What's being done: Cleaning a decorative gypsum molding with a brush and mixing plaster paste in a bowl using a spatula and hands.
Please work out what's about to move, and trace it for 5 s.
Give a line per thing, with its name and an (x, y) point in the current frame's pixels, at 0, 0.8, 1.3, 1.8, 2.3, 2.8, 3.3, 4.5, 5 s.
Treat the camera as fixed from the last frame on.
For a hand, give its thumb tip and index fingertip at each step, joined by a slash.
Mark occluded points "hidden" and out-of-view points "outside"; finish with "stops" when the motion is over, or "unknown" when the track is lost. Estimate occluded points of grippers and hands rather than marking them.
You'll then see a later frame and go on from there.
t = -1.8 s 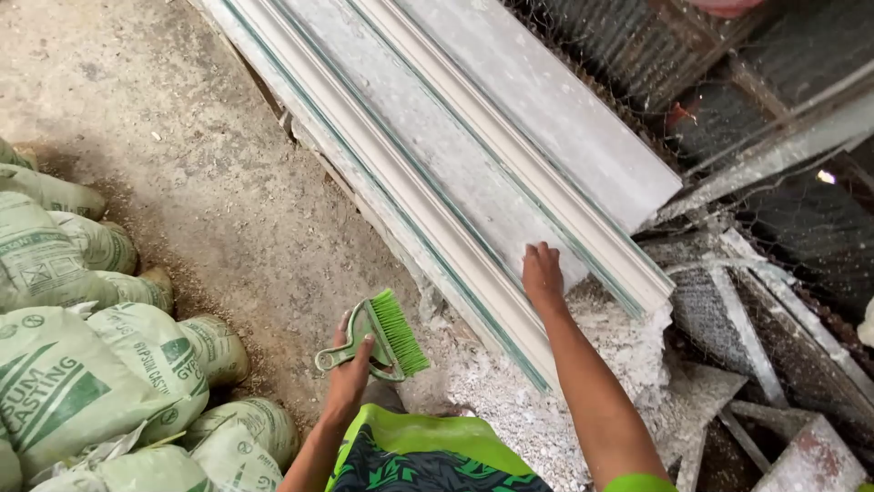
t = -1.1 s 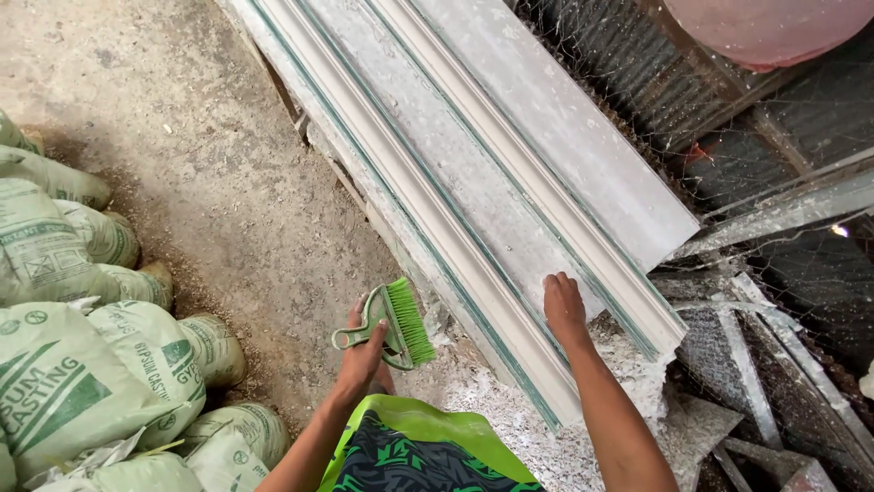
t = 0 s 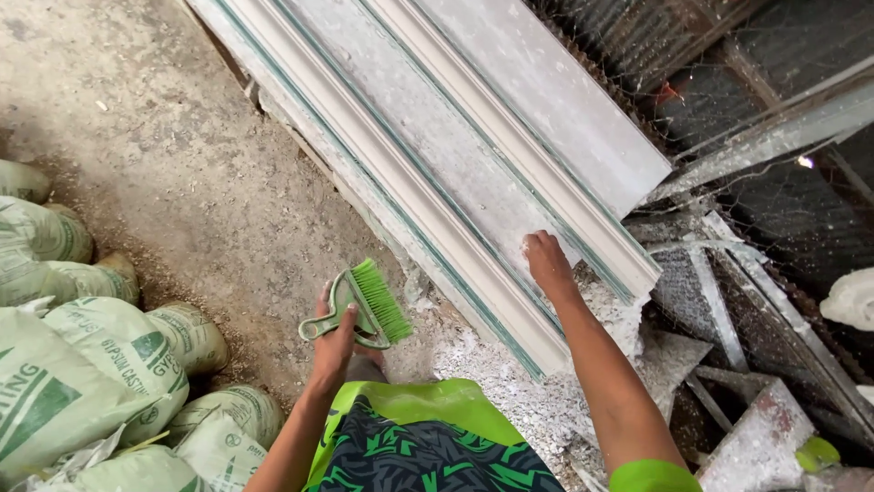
green hand brush with dustpan: (361, 307) (352, 292) (364, 284) (339, 284) (334, 262) (296, 241) (287, 223) (572, 230) (584, 301)
left hand: (364, 303)/(337, 278) (351, 290)/(323, 265) (362, 281)/(335, 258) (329, 282)/(301, 262) (323, 260)/(304, 240) (282, 238)/(261, 222) (270, 220)/(249, 205) (577, 250)/(557, 231) (602, 331)/(585, 302)
right hand: (526, 251)/(529, 247) (530, 248)/(531, 248) (520, 250)/(528, 250) (559, 269)/(560, 274) (500, 164)/(506, 154) (506, 157)/(500, 160) (596, 269)/(596, 276) (690, 295)/(680, 299) (653, 306)/(644, 314)

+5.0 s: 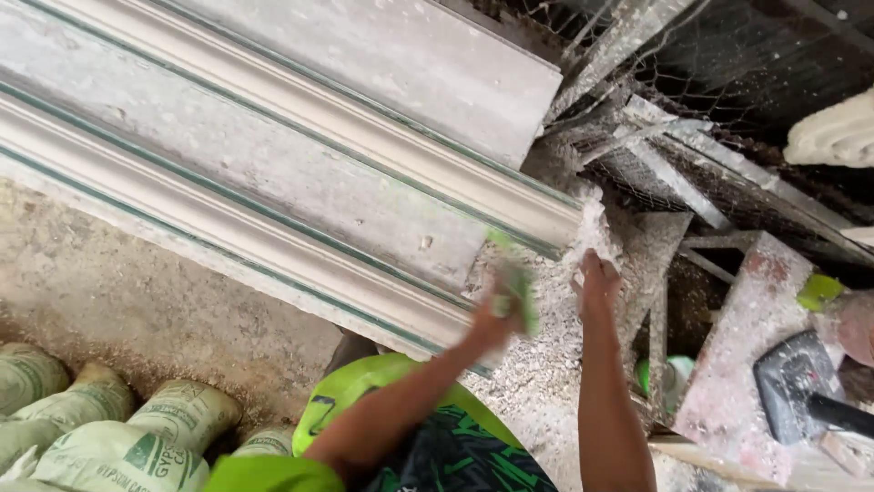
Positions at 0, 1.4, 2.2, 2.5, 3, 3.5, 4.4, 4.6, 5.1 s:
green hand brush with dustpan: (511, 282) (103, 363) outside outside outside outside hidden hidden hidden
left hand: (535, 311)/(514, 278) (65, 376)/(91, 388) outside outside outside outside outside outside outside
right hand: (589, 252)/(585, 260) (101, 294)/(98, 297) outside outside outside outside outside outside outside

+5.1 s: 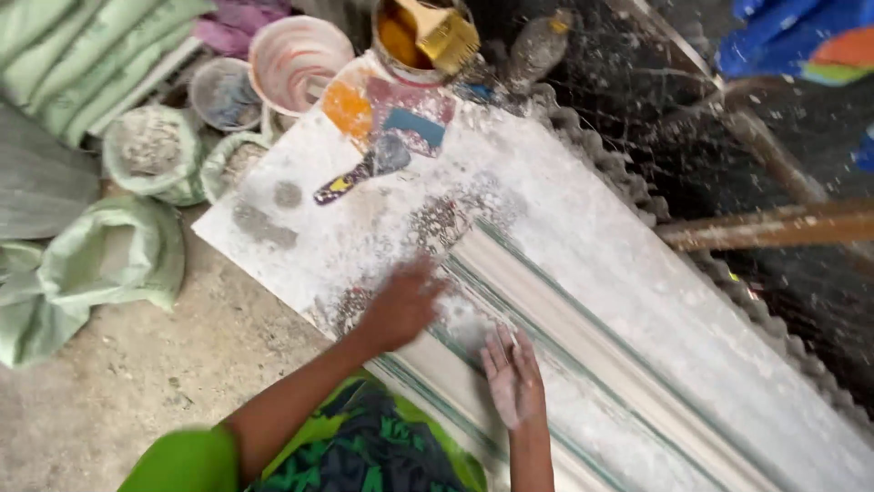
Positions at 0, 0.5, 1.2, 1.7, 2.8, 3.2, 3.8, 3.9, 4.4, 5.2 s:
plaster-coated orange bucket: (300, 64) (300, 64) (312, 80) (130, 42) (236, 150) (233, 147) (188, 132) (188, 132) (188, 132) (197, 107)
putty knife with dark and yellow handle: (363, 169) (363, 169) (366, 173) (322, 134) (391, 159) (386, 156) (385, 165) (337, 182) (90, 110) (96, 110)
small gray plastic scoop: (317, 89) (317, 89) (319, 88) (142, 32) (421, 181) stops
left hand: (441, 306)/(449, 277) (183, 255)/(198, 248) (288, 119)/(282, 126) (105, 116)/(100, 112) (152, 158)/(123, 136) (123, 159)/(98, 131) (67, 171)/(57, 129) (127, 171)/(160, 145) (10, 90)/(50, 84) (72, 117)/(73, 97)
right hand: (513, 351)/(519, 332) (419, 275)/(425, 296) (323, 208)/(338, 193) (300, 151)/(324, 127) (417, 170)/(454, 159) (361, 184)/(378, 179) (339, 196)/(354, 189) (293, 208)/(295, 190) (230, 209)/(241, 218) (282, 131)/(300, 87)

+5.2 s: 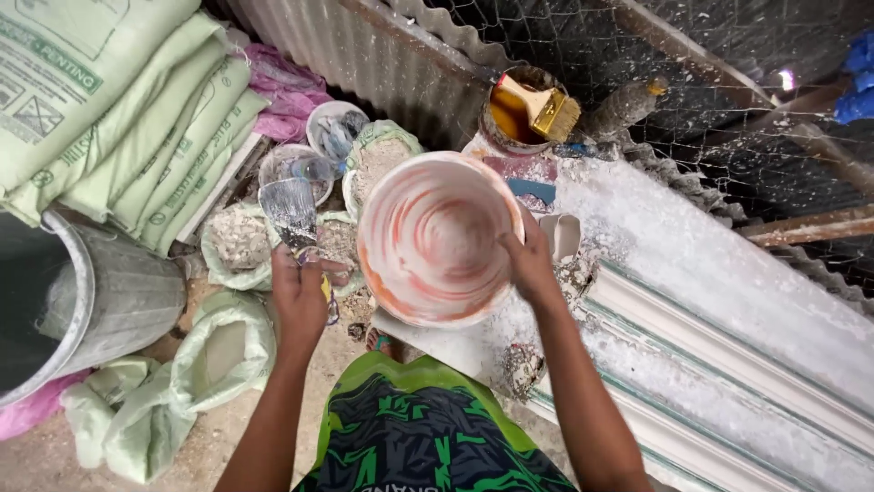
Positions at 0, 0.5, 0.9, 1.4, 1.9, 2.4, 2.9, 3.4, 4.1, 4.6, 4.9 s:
plaster-coated orange bucket: (440, 239) (452, 240) (463, 236) (453, 242) (447, 246) (445, 245) (460, 251) (456, 252) (453, 242) (449, 239) (439, 246)
putty knife with dark and yellow handle: (303, 246) (351, 252) (381, 256) (411, 260) hidden hidden hidden hidden hidden hidden hidden
left hand: (312, 262)/(302, 243) (455, 242)/(454, 235) (458, 249)/(454, 255) (435, 263)/(434, 266) (440, 265)/(438, 269) (471, 229)/(468, 236) (460, 249)/(458, 257) (468, 265)/(466, 271) (452, 234)/(454, 243) (420, 224)/(415, 233) (413, 249)/(406, 252)
right hand: (496, 241)/(500, 200) (455, 195)/(438, 174) (474, 204)/(463, 172) (452, 203)/(439, 180) (436, 207)/(426, 187) (440, 202)/(433, 184) (455, 213)/(444, 192) (444, 227)/(428, 204) (444, 198)/(432, 177) (433, 193)/(423, 174) (421, 198)/(410, 181)

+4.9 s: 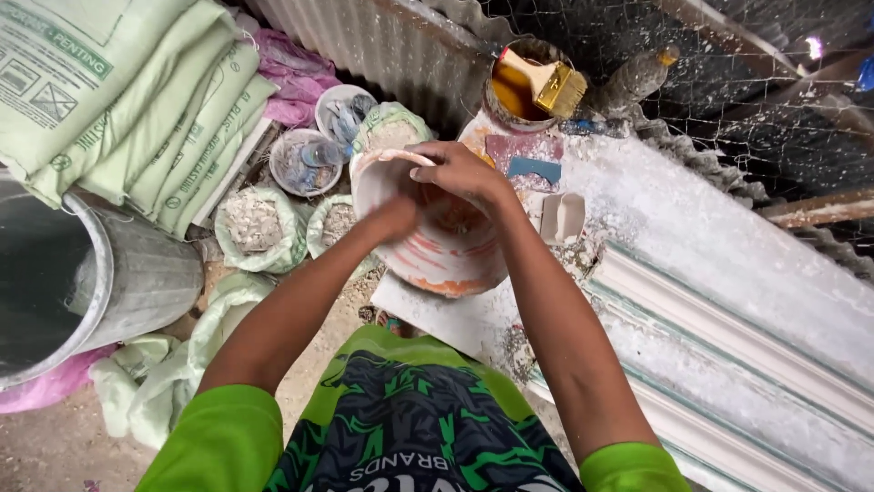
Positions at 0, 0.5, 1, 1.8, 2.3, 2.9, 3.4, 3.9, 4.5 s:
plaster-coated orange bucket: (433, 221) (426, 227) (423, 236) (421, 237) (422, 243) (545, 264) (570, 290) (554, 299) (549, 305)
putty knife with dark and yellow handle: hidden hidden hidden hidden (369, 277) (379, 238) (410, 261) (407, 267) (367, 292)
left hand: (413, 226)/(406, 230) (398, 222)/(392, 234) (385, 229)/(383, 238) (382, 236)/(381, 245) (361, 275)/(366, 276) (389, 270)/(386, 242) (424, 294)/(417, 260) (395, 244)/(402, 243) (371, 314)/(358, 301)
right hand: (414, 173)/(404, 156) (403, 186)/(397, 169) (371, 209)/(362, 203) (366, 220)/(354, 209) (394, 234)/(369, 210) (600, 296)/(635, 243) (627, 327)/(648, 271) (617, 318)/(619, 269) (610, 317)/(619, 269)

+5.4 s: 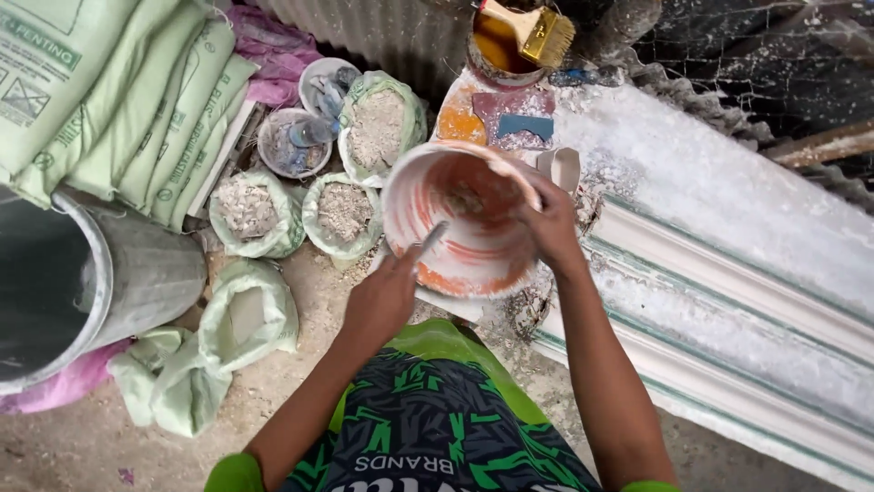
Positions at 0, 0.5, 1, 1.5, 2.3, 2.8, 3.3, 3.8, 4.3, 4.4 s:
plaster-coated orange bucket: (462, 220) (432, 219) (425, 215) (427, 215) (417, 215) (412, 217) stops
putty knife with dark and yellow handle: (422, 250) (445, 265) (463, 277) (477, 287) hidden hidden (428, 341) hidden hidden hidden
left hand: (411, 276)/(420, 249) (477, 244)/(475, 233) (445, 235)/(438, 243) (448, 240)/(446, 241) (426, 251)/(413, 252) (406, 268)/(402, 276) (450, 302)/(448, 304) (388, 265)/(387, 263) (406, 281)/(406, 292) (390, 266)/(388, 276)
right hand: (510, 214)/(506, 178) (453, 207)/(453, 178) (433, 215)/(421, 186) (443, 211)/(432, 177) (412, 226)/(390, 199) (404, 227)/(384, 201) (397, 232)/(372, 210) (398, 221)/(377, 199) stops

